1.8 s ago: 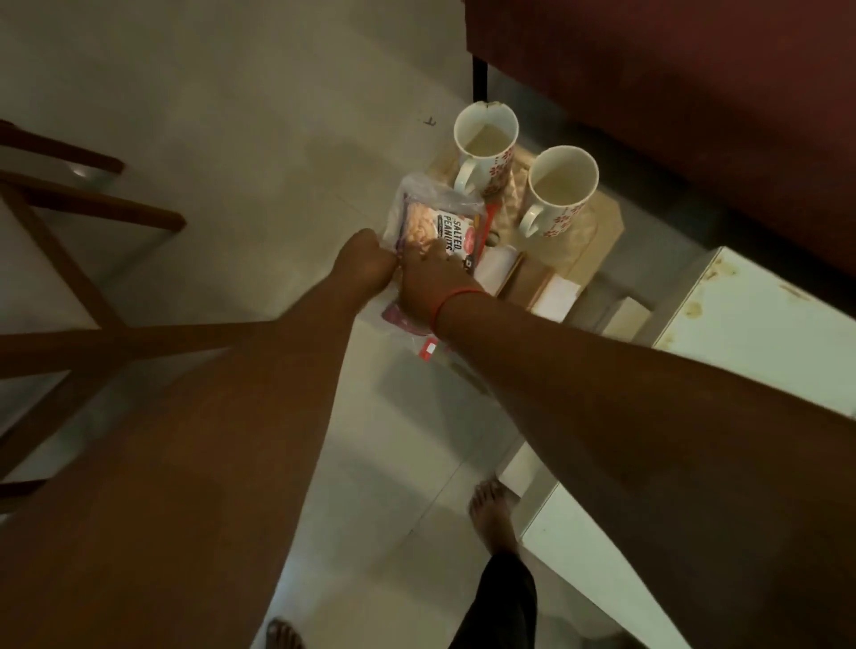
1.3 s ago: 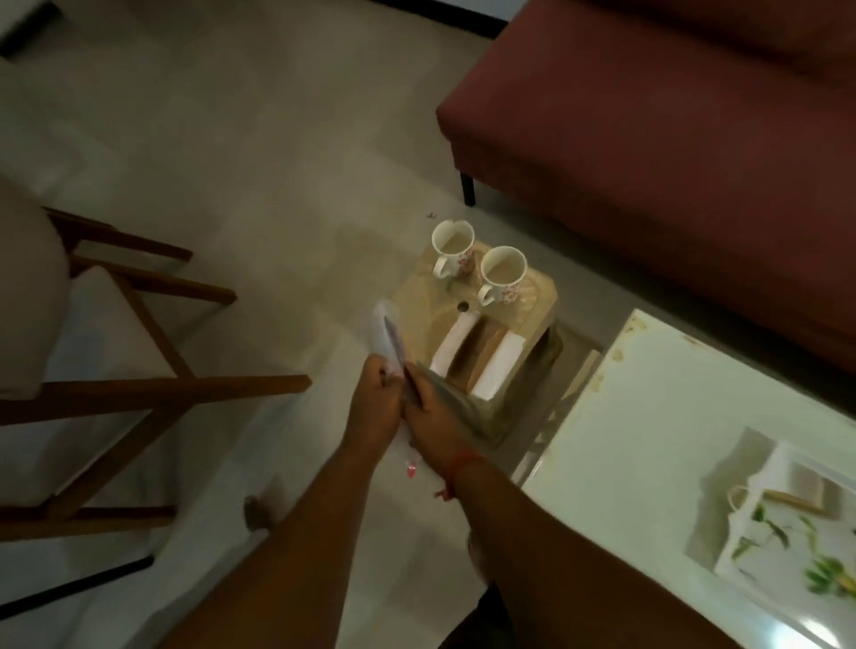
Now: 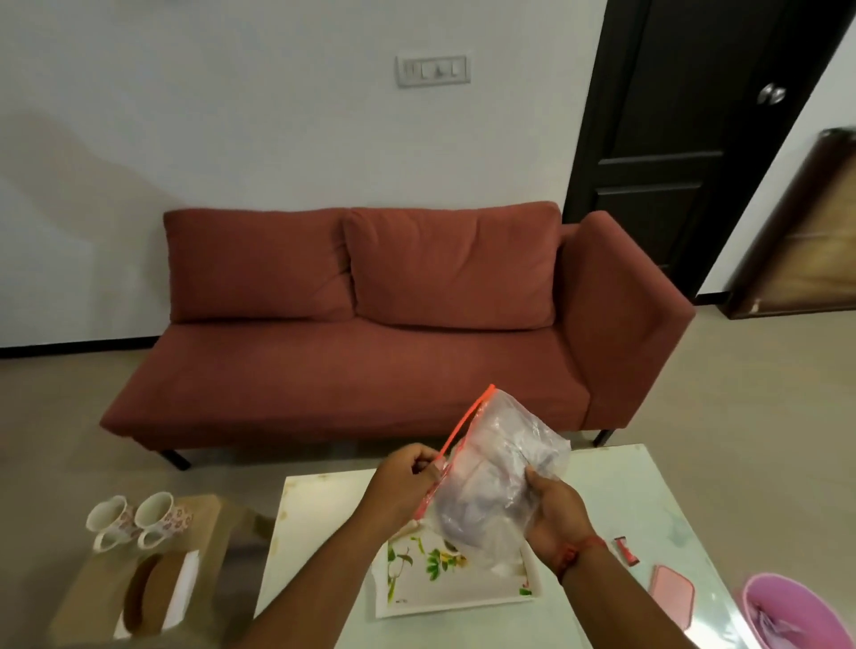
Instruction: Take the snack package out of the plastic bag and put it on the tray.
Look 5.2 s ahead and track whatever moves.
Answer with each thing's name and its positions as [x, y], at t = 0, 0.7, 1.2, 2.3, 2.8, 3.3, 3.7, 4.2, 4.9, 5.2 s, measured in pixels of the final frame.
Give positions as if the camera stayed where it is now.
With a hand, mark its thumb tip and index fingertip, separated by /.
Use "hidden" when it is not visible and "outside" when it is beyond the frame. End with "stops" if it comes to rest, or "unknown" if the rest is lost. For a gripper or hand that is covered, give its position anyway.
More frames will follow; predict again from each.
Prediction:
clear plastic bag with red zipper: [492, 475] [374, 516] [443, 477] [412, 452] [352, 410] [367, 421] [376, 422] [385, 425] [397, 423] [409, 431]
salted peanuts packet: [506, 448] [353, 556] [468, 500] [442, 492] [364, 462] [371, 478] [374, 475] [390, 471] [386, 461] [396, 468]
red and yellow snack packet: hidden [318, 548] [423, 493] [382, 512] [281, 466] [296, 461] [304, 438] [327, 437] [338, 428] [354, 418]
left hand: [439, 460]/[445, 463] [397, 400]/[407, 399] [399, 414]/[402, 399] [370, 355]/[380, 368] [249, 314]/[261, 317] [315, 300]/[324, 303] [329, 298]/[335, 303] [347, 302]/[353, 302] [358, 297]/[360, 286] [356, 308]/[344, 301]
right hand: [522, 476]/[510, 464] [396, 418]/[392, 413] [413, 363]/[419, 385] [407, 376]/[427, 379] [478, 383]/[489, 384] [399, 370]/[432, 385] [401, 369]/[408, 390] [406, 359]/[410, 381] [392, 372]/[405, 387] [396, 352]/[422, 375]

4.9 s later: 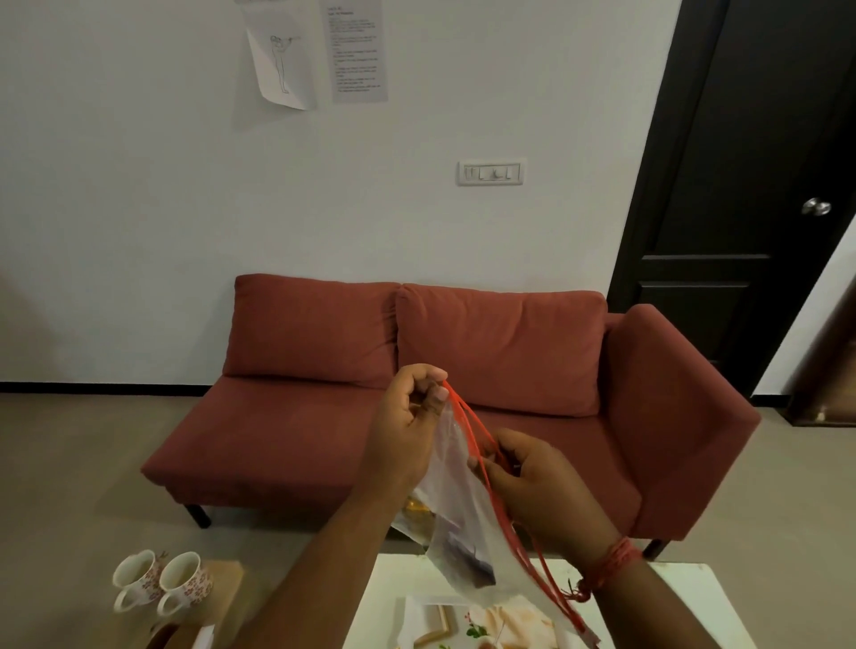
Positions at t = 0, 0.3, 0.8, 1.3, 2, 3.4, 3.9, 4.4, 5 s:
clear plastic bag with red zipper: [475, 515] [485, 525] [500, 549] [475, 508] [453, 511] [458, 467] [460, 469] [461, 471] [446, 486]
salted peanuts packet: [463, 555] [471, 566] [497, 628] [456, 564] [438, 577] hidden hidden [432, 457] [433, 491]
red and yellow snack packet: [416, 513] [430, 503] [451, 489] [469, 477] hidden hidden hidden hidden [417, 445]
left hand: [445, 383]/[448, 373] [441, 393]/[429, 385] [498, 449]/[494, 467] [417, 431]/[429, 431] [398, 440]/[412, 431] [583, 504]/[622, 477] [376, 390]/[396, 389] [361, 417]/[373, 413] [355, 413]/[368, 413]
right hand: [469, 459]/[482, 476] [476, 440]/[496, 466] [492, 434]/[487, 463] [547, 428]/[542, 452] [502, 479]/[515, 503] unknown

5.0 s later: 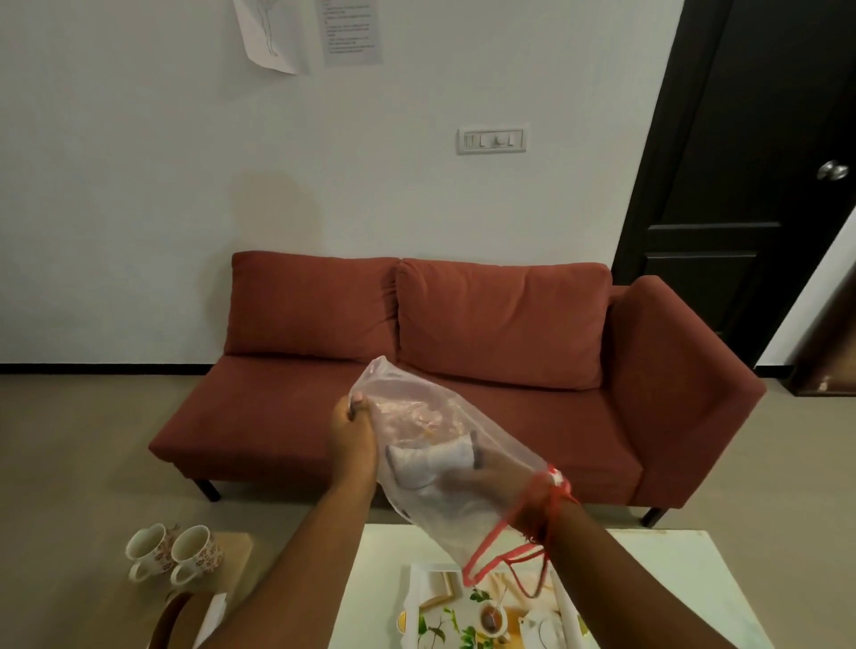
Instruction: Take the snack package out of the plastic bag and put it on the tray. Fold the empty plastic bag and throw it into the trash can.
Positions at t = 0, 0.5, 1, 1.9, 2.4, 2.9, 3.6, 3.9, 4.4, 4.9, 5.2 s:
clear plastic bag with red zipper: [448, 462] [368, 474] [381, 527] [447, 614] [457, 624] [415, 568] [433, 567] [459, 579] [566, 576] [600, 513] [582, 497]
salted peanuts packet: [435, 466] [508, 468] [526, 497] [500, 621] stops
red and yellow snack packet: [417, 422] [494, 431] [526, 463] [535, 581] [533, 601] stops
left hand: [354, 390]/[368, 390] [265, 470]/[272, 473] [310, 517]/[313, 516] [409, 637]/[405, 630] [390, 626]/[392, 625] [319, 569]/[325, 569] [417, 575]/[409, 534] [423, 541]/[427, 547] [447, 461]/[463, 468] [541, 514]/[541, 491] [549, 529]/[515, 498]
right hand: [433, 475]/[428, 458] [508, 479]/[492, 448] [515, 500]/[516, 477] [532, 634]/[522, 595] [529, 590]/[515, 603] [508, 526]/[502, 525] [450, 459]/[460, 442] [504, 463]/[510, 447] [635, 591]/[627, 506] [635, 481]/[626, 482] [629, 460]/[627, 455]

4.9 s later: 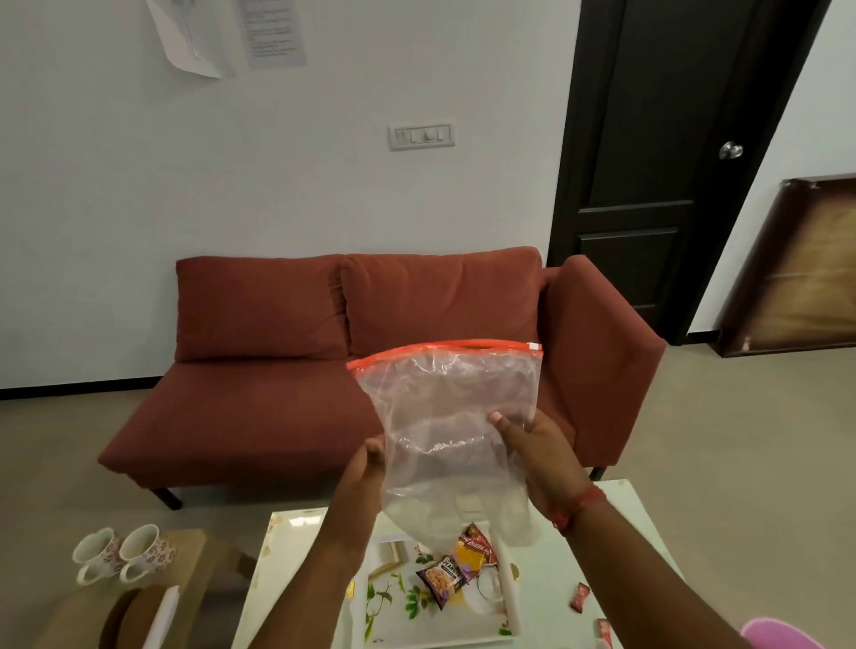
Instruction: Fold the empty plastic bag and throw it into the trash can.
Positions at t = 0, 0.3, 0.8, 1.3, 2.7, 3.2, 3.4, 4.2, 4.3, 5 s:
clear plastic bag with red zipper: [452, 442] [447, 434] [406, 445] [369, 422] [396, 402] [385, 403] [377, 400] [377, 411] [377, 405] [379, 375]
left hand: [376, 436]/[405, 430] [412, 459]/[393, 441] [324, 419]/[313, 387] [297, 409]/[300, 385] [341, 312]/[335, 292] [352, 369]/[367, 368] [340, 363]/[353, 353] [326, 378]/[321, 384] [324, 380]/[316, 389] [337, 370]/[382, 381]
right hand: [493, 417]/[484, 418] [487, 400]/[490, 398] [474, 366]/[487, 371] [435, 407]/[427, 364] [395, 373]/[393, 358] [396, 363]/[401, 348] [401, 373]/[402, 353] [447, 381]/[415, 381] [458, 362]/[431, 369] [387, 360]/[395, 346]

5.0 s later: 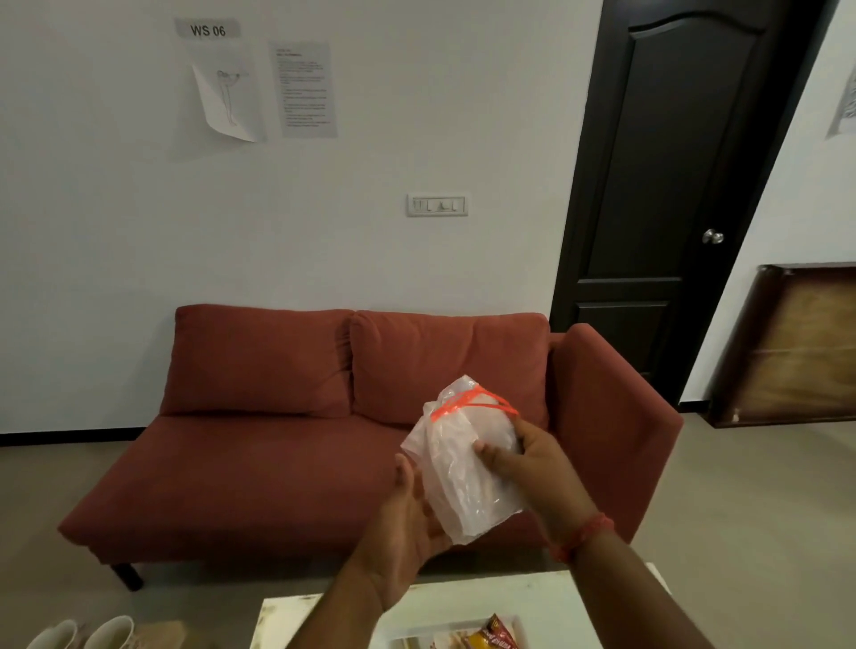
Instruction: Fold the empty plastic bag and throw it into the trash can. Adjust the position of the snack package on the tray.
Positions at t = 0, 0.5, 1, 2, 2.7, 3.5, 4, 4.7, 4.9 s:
clear plastic bag with red zipper: [461, 458] [458, 495] [469, 543] outside outside outside stops
left hand: [421, 452]/[456, 463] [436, 456]/[420, 436] [437, 492]/[455, 467] [758, 625]/[731, 599] outside outside outside outside outside
right hand: [472, 443]/[476, 426] [462, 492]/[464, 453] [511, 470]/[498, 474] outside/[819, 634] outside outside outside outside outside

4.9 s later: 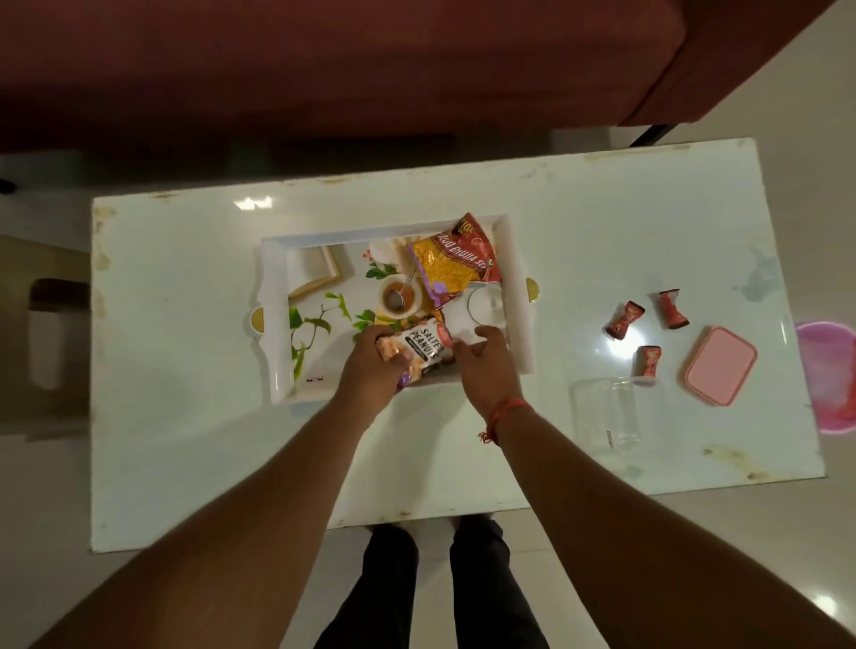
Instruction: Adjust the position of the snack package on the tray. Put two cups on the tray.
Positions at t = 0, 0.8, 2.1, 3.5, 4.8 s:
salted peanuts packet: [419, 348] [487, 330] [487, 330] [494, 327] hidden
red and yellow snack packet: [455, 260] [455, 260] [481, 252] [486, 253] hidden
left hand: [408, 352]/[395, 331] [425, 295]/[414, 293] [455, 276]/[446, 237] [464, 326]/[472, 320] outside
right hand: [455, 338]/[472, 328] [520, 274]/[528, 265] [528, 254]/[531, 238] [528, 308]/[539, 300] outside

